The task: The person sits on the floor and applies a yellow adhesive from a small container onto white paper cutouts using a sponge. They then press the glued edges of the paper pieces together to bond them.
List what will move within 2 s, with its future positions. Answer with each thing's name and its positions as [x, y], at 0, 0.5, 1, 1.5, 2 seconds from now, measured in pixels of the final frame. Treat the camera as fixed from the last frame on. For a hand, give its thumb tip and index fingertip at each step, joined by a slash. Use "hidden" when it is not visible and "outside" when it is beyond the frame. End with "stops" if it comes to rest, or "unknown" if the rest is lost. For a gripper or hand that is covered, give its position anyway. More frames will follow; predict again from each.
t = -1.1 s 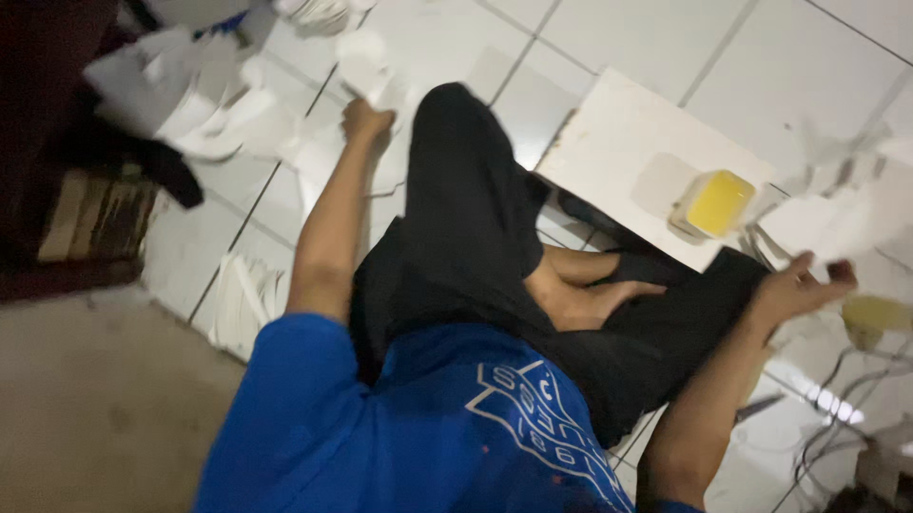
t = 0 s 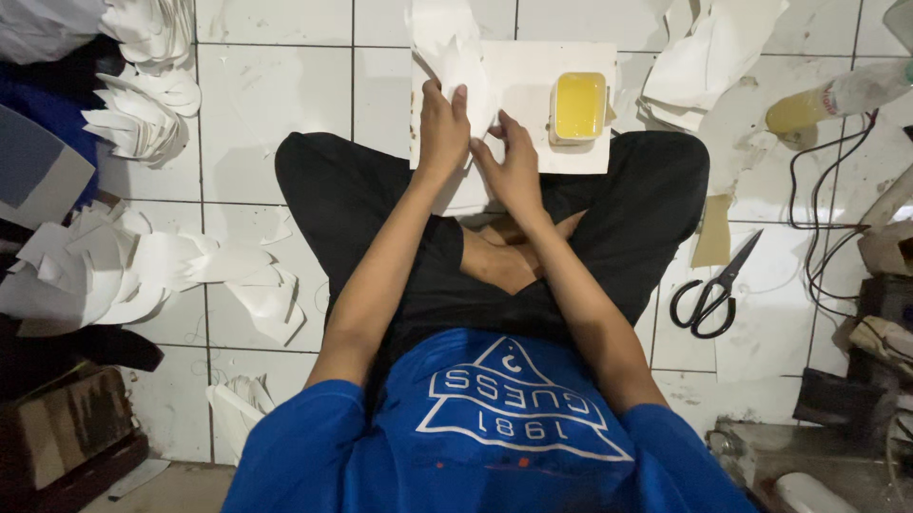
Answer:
short white paper cutout stack: [465, 88] [457, 90] [474, 196] [517, 184] [545, 182]
left hand: [463, 93]/[447, 89] [444, 105]/[447, 110] [444, 136]/[463, 139] [456, 99]/[445, 97] [465, 113]/[447, 111]
right hand: [476, 150]/[502, 120] [469, 117]/[484, 106] [461, 202]/[461, 189] [513, 222]/[529, 180] [545, 216]/[555, 189]

